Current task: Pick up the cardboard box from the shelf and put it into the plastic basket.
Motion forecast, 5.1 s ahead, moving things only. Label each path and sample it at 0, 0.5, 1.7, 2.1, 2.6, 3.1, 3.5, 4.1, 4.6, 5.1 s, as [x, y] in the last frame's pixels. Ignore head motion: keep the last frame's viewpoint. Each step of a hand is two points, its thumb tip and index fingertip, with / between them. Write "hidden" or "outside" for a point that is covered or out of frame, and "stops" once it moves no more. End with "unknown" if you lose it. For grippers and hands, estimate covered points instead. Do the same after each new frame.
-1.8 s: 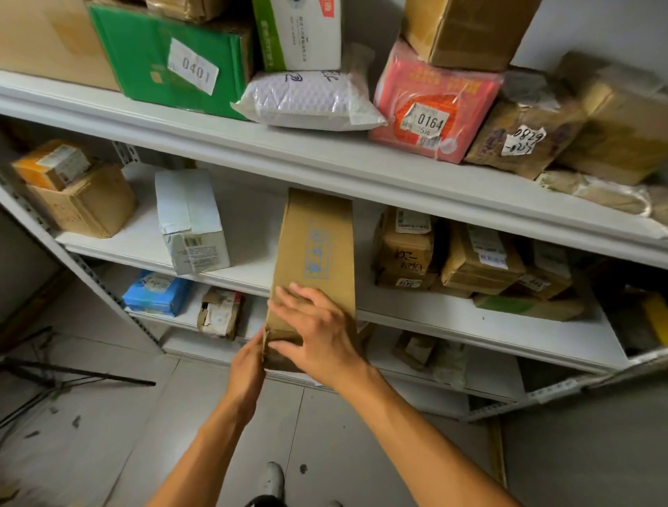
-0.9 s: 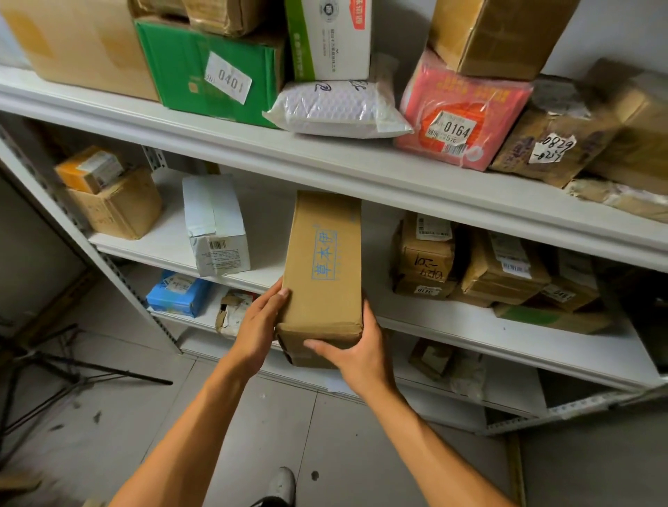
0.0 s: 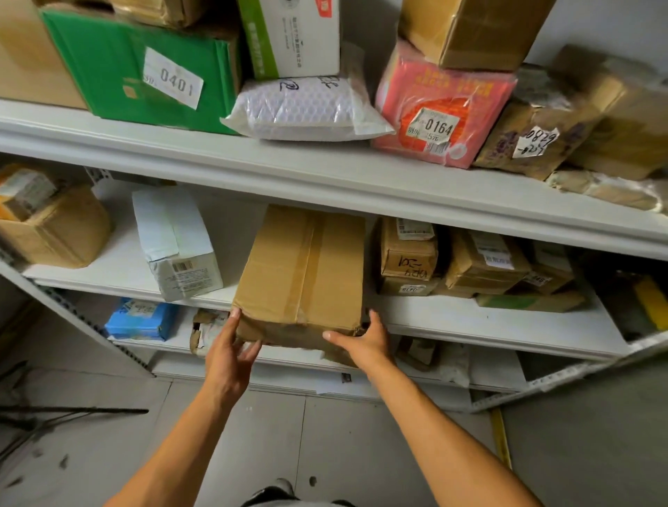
large cardboard box with blue print: [305, 277] [261, 252] [264, 243] [264, 243] [264, 243] hidden hidden hidden hidden hidden
small worn cardboard box with white label: [408, 247] [408, 247] [404, 269] [408, 367] outside outside outside outside hidden hidden
left hand: [241, 311]/[246, 312] [251, 282]/[259, 287] [316, 311]/[319, 319] [404, 370]/[394, 348] outside outside outside outside unknown
right hand: [324, 335]/[365, 309] [302, 284]/[313, 265] [375, 302]/[416, 278] [381, 425]/[426, 388] outside/[565, 503] outside outside outside unknown

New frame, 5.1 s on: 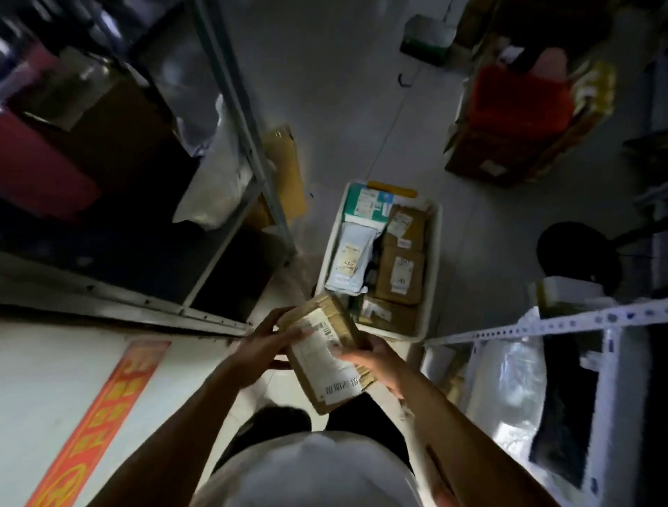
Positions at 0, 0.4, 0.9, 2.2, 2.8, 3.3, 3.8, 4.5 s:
small worn cardboard box with white label: [326, 352] [350, 308] [345, 299] [341, 301] [342, 300] [342, 281] hidden hidden
left hand: [308, 330]/[301, 312] [329, 293]/[321, 302] [335, 291]/[326, 302] [332, 306]/[333, 297] [341, 306]/[340, 302] [328, 290]/[329, 288] [252, 357]/[259, 334] outside
right hand: [330, 354]/[331, 346] [368, 298]/[370, 292] [354, 299]/[356, 300] [351, 314]/[350, 307] [349, 316]/[350, 304] [357, 298]/[351, 291] [300, 326]/[286, 321] outside

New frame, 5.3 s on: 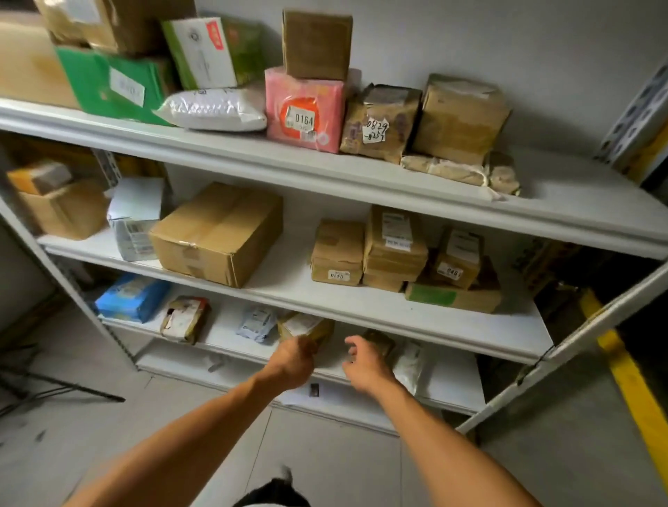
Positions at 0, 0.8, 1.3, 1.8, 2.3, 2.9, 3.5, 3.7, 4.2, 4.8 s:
small cardboard box marked 0410: [338, 252] [336, 247] [321, 267] [318, 280] [307, 273] [308, 279] [322, 294] [324, 293] [310, 288] [289, 262]
left hand: [308, 355]/[318, 348] [318, 277]/[318, 251] [297, 279]/[293, 273] [303, 288]/[292, 288] [296, 257]/[279, 256] [301, 268]/[287, 254] [293, 246]/[294, 272] [295, 242]/[293, 259] [293, 264]/[306, 282] [277, 251]/[298, 272]
right hand: [344, 364]/[343, 341] [329, 270]/[363, 262] [323, 282]/[338, 293] [326, 294]/[339, 297] [300, 290]/[338, 281] [311, 270]/[342, 266] [339, 277]/[336, 287] [326, 303]/[320, 308] [342, 274]/[339, 288] [325, 262]/[329, 257]

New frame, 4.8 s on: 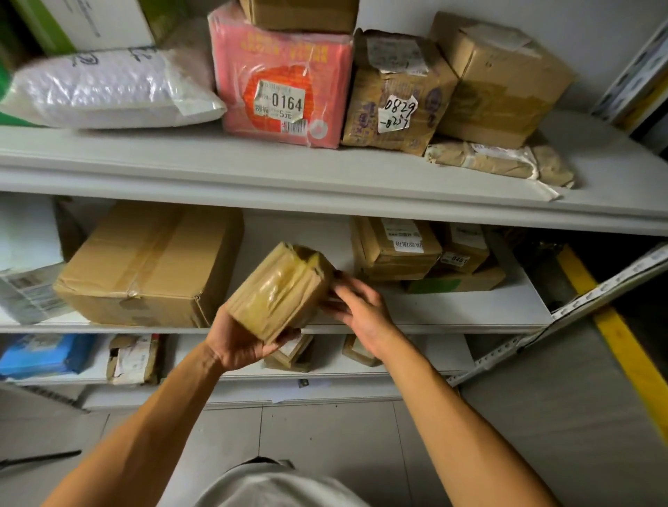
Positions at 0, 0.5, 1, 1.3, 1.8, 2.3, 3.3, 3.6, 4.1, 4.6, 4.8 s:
small cardboard box marked 0410: [280, 293] [288, 251] [301, 260] [318, 266] [300, 277] [286, 268] [269, 257] [268, 260] [271, 258] [270, 265] [270, 265]
flat cardboard box with barcode label: [397, 246] [397, 246] [397, 246] [397, 246] [397, 246] [397, 246] [397, 244] [399, 241] [402, 244] [404, 269] [411, 276]
left hand: [265, 288]/[297, 306] [285, 259]/[289, 277] [308, 270]/[281, 242] [310, 288]/[310, 271] [295, 270]/[267, 252] [321, 307]/[305, 259] [313, 280]/[301, 277] [322, 291]/[310, 282] [315, 297]/[309, 291] [384, 280]/[372, 260] [383, 286]/[381, 258]
right hand: [331, 289]/[330, 278] [302, 286]/[311, 260] [304, 296]/[330, 262] [312, 282]/[344, 270] [328, 264]/[344, 264] [328, 279]/[327, 274] [372, 264]/[419, 241] [366, 255]/[413, 235] [371, 266]/[413, 242] [372, 314]/[417, 280] [397, 321]/[463, 293]

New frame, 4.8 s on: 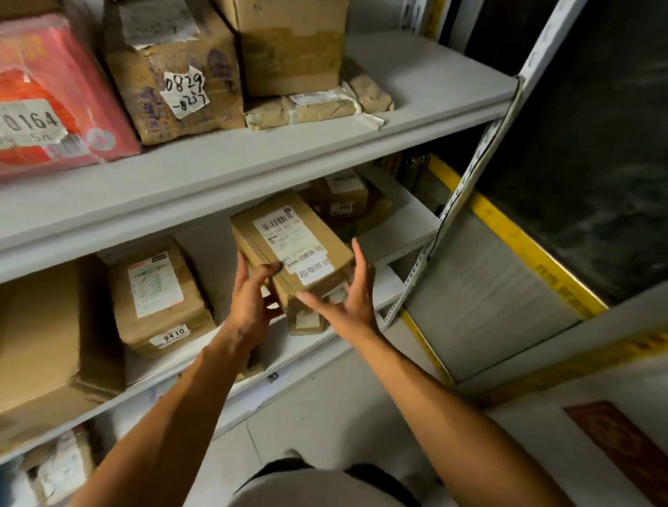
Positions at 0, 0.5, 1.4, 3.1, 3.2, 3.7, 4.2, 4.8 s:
flat cardboard box with barcode label: [292, 249] [392, 300] outside outside outside outside outside outside
left hand: [276, 267]/[264, 241] [370, 318]/[369, 293] outside outside outside outside outside outside
right hand: [299, 296]/[349, 241] [434, 310]/[432, 297] outside outside outside outside outside outside

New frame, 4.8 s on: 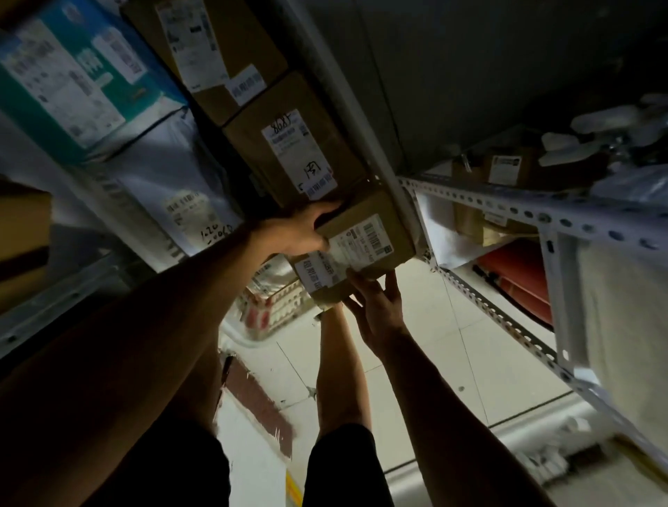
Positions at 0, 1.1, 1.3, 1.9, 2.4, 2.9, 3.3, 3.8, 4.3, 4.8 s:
flat cardboard box with barcode label: [350, 248] [347, 238] [347, 238] [346, 237] [340, 235] [340, 235] [340, 235] hidden hidden hidden
left hand: [327, 248]/[338, 199] [329, 233]/[335, 207] [328, 236]/[325, 209] [331, 241]/[322, 225] [318, 271]/[323, 240] outside/[534, 506] unknown
right hand: [346, 278]/[371, 251] [342, 269]/[369, 251] [347, 265]/[380, 250] [370, 257]/[390, 238] [391, 291]/[394, 270] outside/[596, 464] outside outside outside outside

